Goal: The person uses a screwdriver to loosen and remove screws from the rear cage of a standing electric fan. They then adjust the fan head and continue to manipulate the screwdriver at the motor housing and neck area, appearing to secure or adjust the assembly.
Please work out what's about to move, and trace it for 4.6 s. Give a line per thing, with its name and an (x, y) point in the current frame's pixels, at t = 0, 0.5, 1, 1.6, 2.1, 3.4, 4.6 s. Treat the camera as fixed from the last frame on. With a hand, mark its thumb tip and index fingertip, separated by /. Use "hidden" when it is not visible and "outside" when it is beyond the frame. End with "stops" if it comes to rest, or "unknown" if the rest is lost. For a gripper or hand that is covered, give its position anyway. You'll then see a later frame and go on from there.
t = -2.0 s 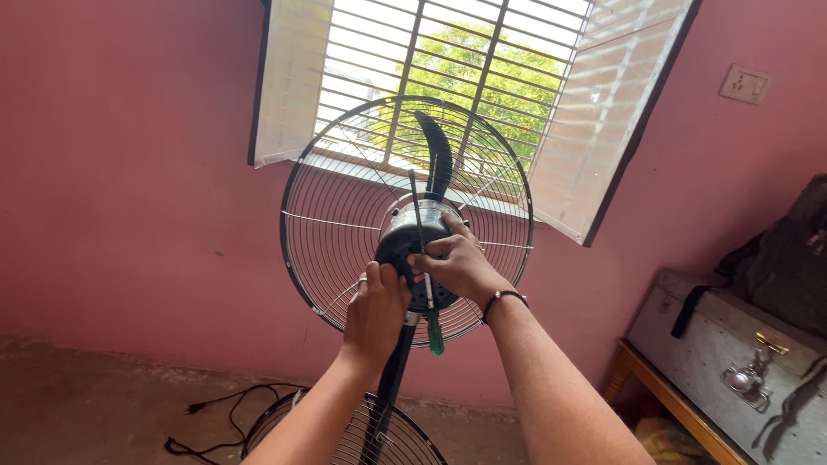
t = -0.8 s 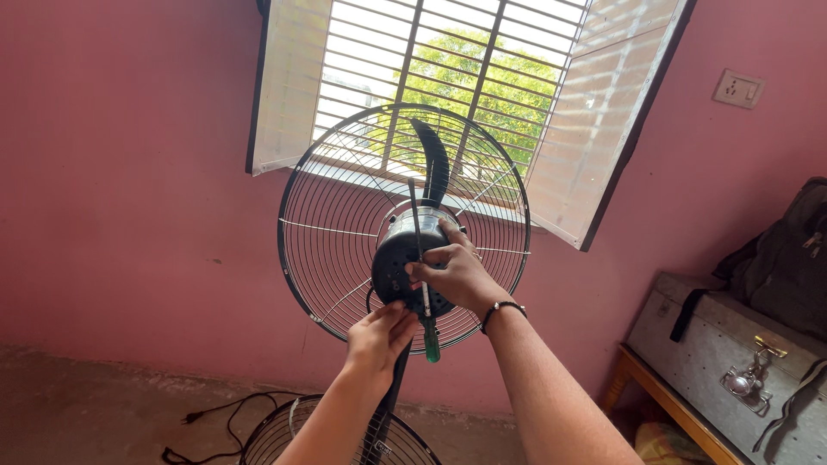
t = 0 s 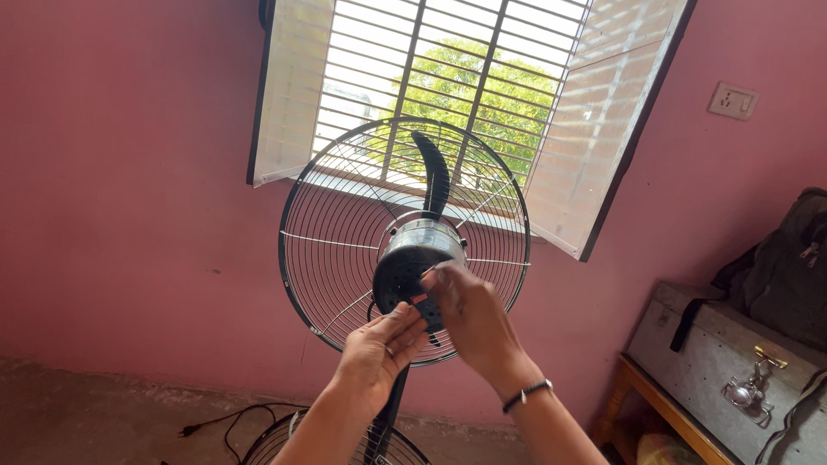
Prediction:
green-handled screwdriver: (439, 287) (454, 292) (486, 305) (494, 306) (472, 259) (497, 216) (498, 253)
left hand: (400, 309)/(412, 315) (413, 293)/(427, 306) (384, 240)/(397, 248) (435, 303)/(388, 238) (405, 251)/(404, 219) (454, 217)/(463, 214) (445, 205)/(445, 207)
right hand: (429, 277)/(426, 276) (434, 302)/(424, 291) (477, 274)/(469, 289) (483, 274)/(475, 284) (449, 242)/(452, 233) (479, 206)/(475, 202) (486, 232)/(472, 240)

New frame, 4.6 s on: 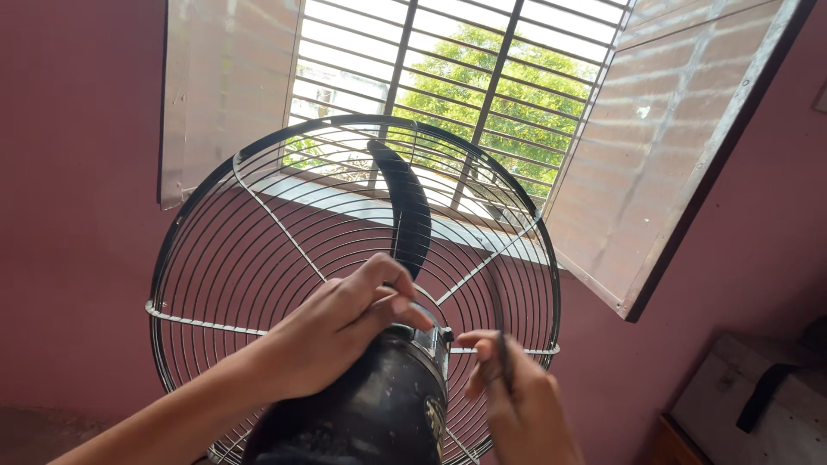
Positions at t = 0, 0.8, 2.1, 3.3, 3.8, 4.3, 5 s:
green-handled screwdriver: (507, 375) (425, 238) (440, 151) (553, 145) (612, 167) (698, 192) (692, 224)
black pedestal fan: (388, 362) (352, 376) stops
left hand: (404, 298)/(407, 296) (373, 235)/(381, 219) (389, 150)/(401, 136) (498, 139)/(517, 111) (557, 172)/(571, 147) (651, 191)/(660, 179) (655, 199)/(634, 190)
right hand: (485, 337)/(461, 339) (434, 237)/(411, 169) (454, 158)/(422, 81) (567, 153)/(530, 94) (616, 165)/(583, 122) (686, 191)/(656, 157) (685, 227)/(663, 208)

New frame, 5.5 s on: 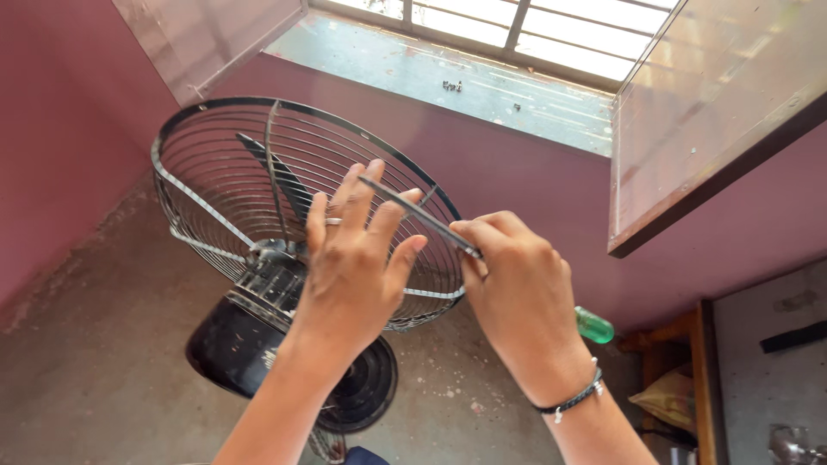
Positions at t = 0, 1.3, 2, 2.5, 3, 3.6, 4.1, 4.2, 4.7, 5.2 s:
green-handled screwdriver: (478, 254) (555, 107) (560, 116) (518, 111) (419, 160) (326, 244) (343, 201) (338, 166) (394, 114) (400, 130)
black pedestal fan: (269, 287) (269, 287) (269, 287) (269, 287) (269, 287) (287, 295) (303, 283) stops
left hand: (419, 242)/(412, 196) (540, 155)/(534, 115) (537, 141)/(526, 101) (504, 130)/(480, 77) (318, 195)/(258, 188) (312, 347)/(216, 295) (281, 241)/(214, 221) (282, 219)/(215, 200) (379, 116)/(290, 113) (386, 151)/(296, 121)
right hand: (463, 251)/(455, 228) (548, 106)/(548, 107) (558, 108)/(558, 103) (502, 92)/(510, 87) (393, 146)/(378, 131) (314, 246)/(292, 224) (327, 199)/(305, 172) (341, 173)/(319, 145) (401, 117)/(372, 97) (416, 136)/(381, 118)

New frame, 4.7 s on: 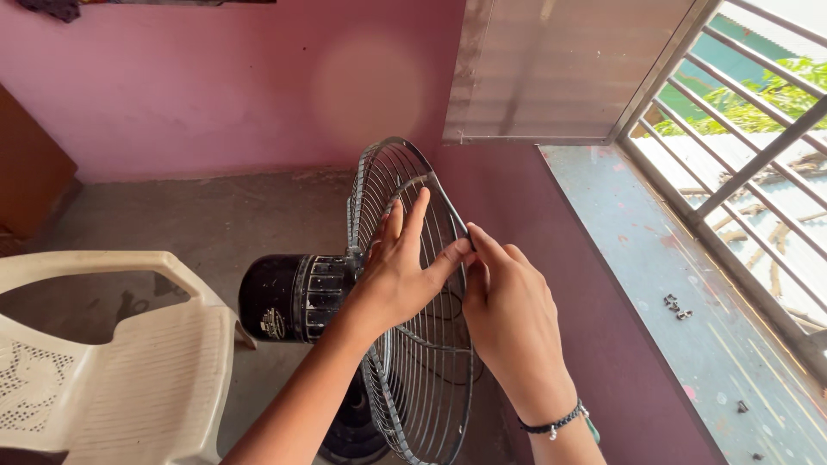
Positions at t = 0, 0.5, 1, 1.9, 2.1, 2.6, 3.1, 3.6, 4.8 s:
green-handled screwdriver: (476, 254) (480, 274) (466, 279) (435, 255) (353, 228) (320, 292) (321, 311) (328, 319) (335, 320)
left hand: (468, 245)/(419, 185) (456, 277)/(421, 195) (444, 277)/(418, 192) (297, 347)/(299, 251) (277, 347)/(289, 248) (265, 339)/(283, 249) (243, 335)/(277, 247) (246, 335)/(270, 254) (239, 337)/(263, 263)
right hand: (476, 262)/(473, 227) (486, 292)/(477, 250) (466, 292)/(459, 253) (433, 273)/(451, 226) (356, 266)/(365, 202) (299, 279)/(315, 250) (279, 302)/(309, 255) (282, 308)/(313, 257) (287, 305)/(313, 257)

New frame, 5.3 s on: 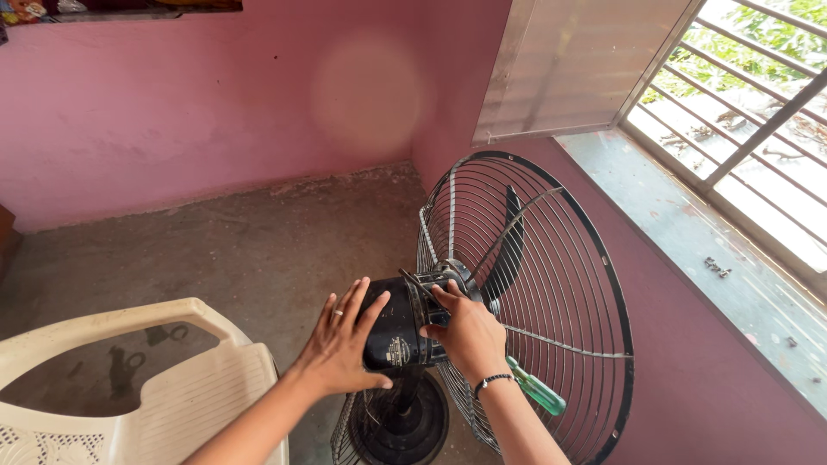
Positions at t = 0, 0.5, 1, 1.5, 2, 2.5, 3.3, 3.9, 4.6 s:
green-handled screwdriver: (478, 341) (481, 342) (480, 344) (470, 339) (439, 351) (450, 348) (454, 346) (449, 350) (498, 352)
black pedestal fan: (430, 315) (430, 318) (428, 319) (423, 316) (420, 306) (420, 306) (420, 315) (419, 310) (440, 334)
left hand: (385, 389)/(383, 291) (381, 380)/(381, 293) (382, 381)/(381, 293) (397, 368)/(373, 279) (400, 370)/(390, 278) (394, 370)/(391, 281) (361, 367)/(356, 313) (347, 335)/(327, 318) (414, 382)/(391, 325)
right hand: (425, 336)/(434, 284) (425, 339)/(435, 286) (425, 340)/(434, 285) (423, 338)/(434, 284) (405, 323)/(410, 299) (428, 330)/(424, 302) (435, 334)/(430, 306) (431, 332)/(426, 304) (489, 358)/(495, 311)

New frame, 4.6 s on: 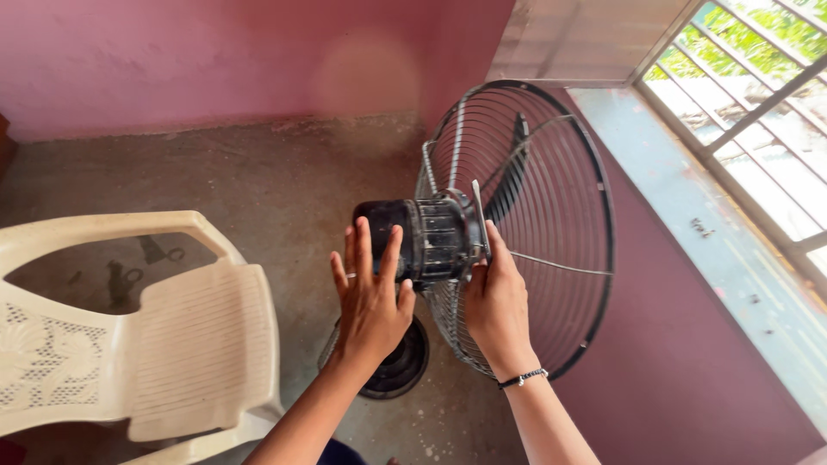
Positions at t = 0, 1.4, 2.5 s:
green-handled screwdriver: (488, 258) (427, 301) (437, 278)
left hand: (408, 283)/(392, 227) (417, 292)/(392, 285) (416, 291)/(408, 269)
right hand: (480, 264)/(491, 222) (418, 291)/(420, 273) (433, 286)/(442, 276)

